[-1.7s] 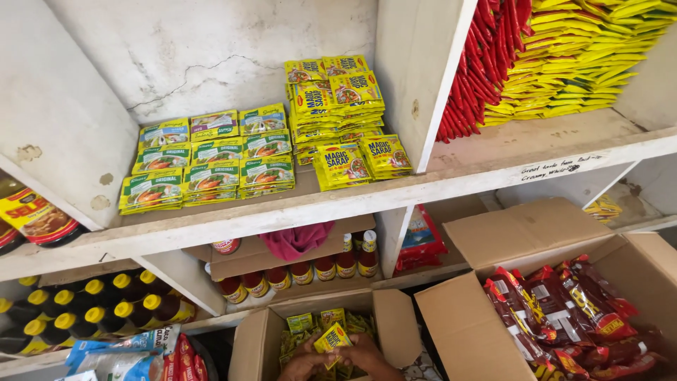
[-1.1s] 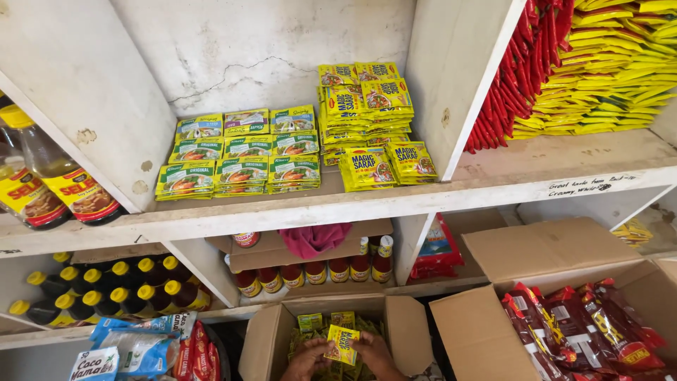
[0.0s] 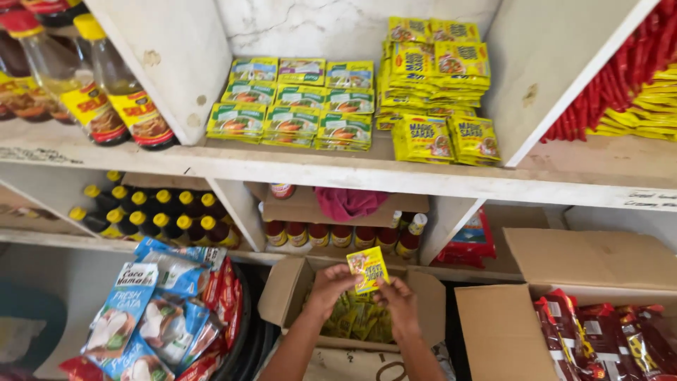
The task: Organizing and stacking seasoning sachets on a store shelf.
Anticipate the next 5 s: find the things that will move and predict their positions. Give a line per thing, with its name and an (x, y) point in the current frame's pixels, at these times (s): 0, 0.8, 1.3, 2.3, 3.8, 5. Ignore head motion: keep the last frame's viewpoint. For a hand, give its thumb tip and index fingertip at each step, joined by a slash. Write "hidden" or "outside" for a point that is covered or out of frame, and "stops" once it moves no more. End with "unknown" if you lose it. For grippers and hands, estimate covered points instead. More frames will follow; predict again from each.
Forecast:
yellow Magic Sarap sachet: (368, 270) (376, 291) (417, 191) (433, 119) (429, 137) (429, 137)
left hand: (359, 278)/(359, 272) (376, 288)/(378, 257) (401, 192)/(393, 186) (423, 116)/(417, 110) (338, 302)/(336, 304) (367, 280)/(370, 278)
right hand: (380, 280)/(377, 284) (388, 277)/(390, 265) (443, 196)/(440, 197) (462, 118)/(461, 107) (362, 320)/(365, 319) (361, 318)/(366, 320)

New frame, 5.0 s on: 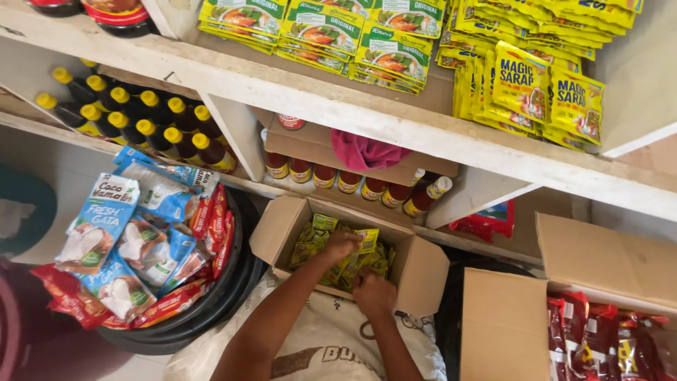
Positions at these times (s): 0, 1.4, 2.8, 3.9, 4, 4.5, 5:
yellow Magic Sarap sachet: (366, 241) (361, 232) (530, 48) (521, 97) stops
left hand: (368, 234)/(372, 233) (350, 235)/(350, 235) (506, 50)/(493, 27) (414, 195)/(411, 182) (383, 218)/(381, 211) (334, 238)/(332, 242) (343, 246)/(346, 239)
right hand: (355, 276)/(360, 277) (371, 249)/(370, 249) (561, 74)/(571, 64) (446, 215)/(445, 203) (408, 233)/(405, 224) (363, 272)/(365, 268) (363, 271)/(365, 269)

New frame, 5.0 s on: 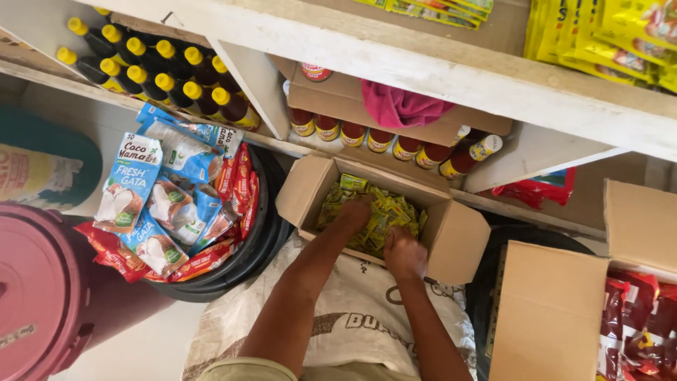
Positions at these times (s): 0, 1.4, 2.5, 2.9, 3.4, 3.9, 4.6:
yellow Magic Sarap sachet: hidden (378, 223) (393, 205) (385, 196) (379, 196) (406, 186) outside
left hand: (368, 205)/(372, 197) (366, 246)/(370, 239) (376, 226)/(375, 221) (370, 220)/(365, 204) (369, 221)/(362, 201) (385, 219)/(384, 193) outside
right hand: (389, 232)/(391, 230) (396, 222)/(385, 217) (405, 211)/(403, 207) (387, 216)/(388, 209) (384, 218)/(385, 210) (428, 213)/(433, 205) outside

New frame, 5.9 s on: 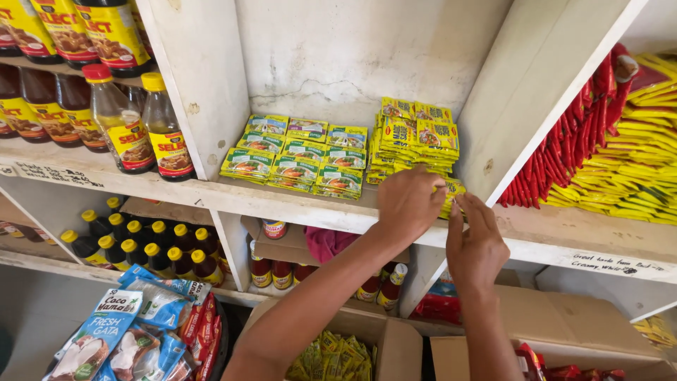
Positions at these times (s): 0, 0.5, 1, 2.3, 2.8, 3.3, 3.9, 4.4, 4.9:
yellow Magic Sarap sachet: hidden hidden hidden outside (338, 380) (342, 380) (371, 312) (429, 181) (422, 182)
left hand: (445, 190)/(440, 188) (337, 325)/(334, 326) (305, 349)/(305, 350) (323, 373)/(323, 358) (329, 378)/(329, 378) (327, 373)/(326, 370) (348, 319)/(346, 310) (416, 179)/(408, 175) (409, 181)/(402, 176)
right hand: (455, 210)/(458, 197) (340, 348)/(340, 340) outside/(344, 380) outside (339, 376)/(342, 376) outside (385, 316)/(385, 310) (446, 184)/(455, 179) (438, 186)/(440, 185)

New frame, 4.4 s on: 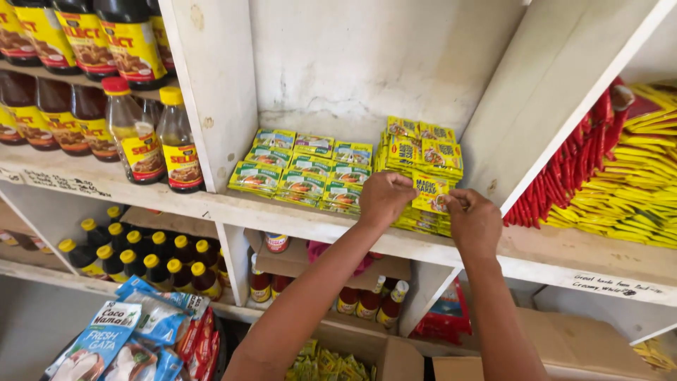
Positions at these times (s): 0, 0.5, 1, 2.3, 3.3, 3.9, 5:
yellow Magic Sarap sachet: (429, 194) (424, 194) (429, 196) hidden (426, 213) stops
left hand: (419, 190)/(411, 186) (411, 193)/(405, 187) (410, 192)/(399, 187) outside/(300, 380) (321, 379)/(319, 372) outside/(331, 367) outside
right hand: (448, 196)/(456, 192) (439, 198)/(441, 198) (454, 195)/(455, 189) outside outside outside outside

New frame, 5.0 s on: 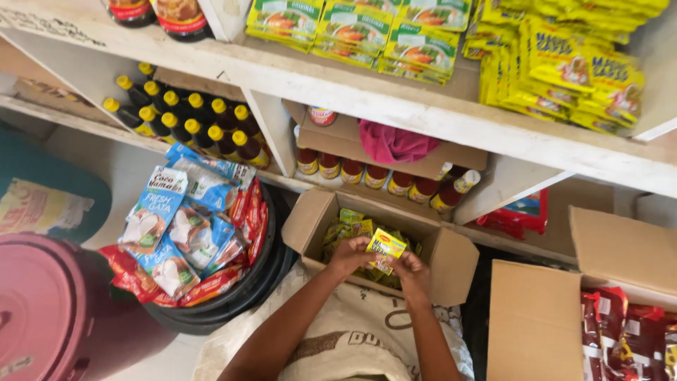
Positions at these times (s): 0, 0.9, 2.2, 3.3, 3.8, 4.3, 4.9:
yellow Magic Sarap sachet: (385, 250) (515, 154) (623, 49) (631, 69) stops
left hand: (381, 257)/(380, 248) (481, 156)/(479, 150) outside (601, 11)/outside (373, 229)/(368, 231) (355, 242)/(353, 242) (375, 250)/(375, 248)
right hand: (390, 259)/(390, 256) (555, 164)/(560, 146) (647, 55)/(646, 50) (647, 104)/(657, 63) (391, 260)/(392, 252) (396, 271)/(396, 268) (395, 267)/(398, 269)

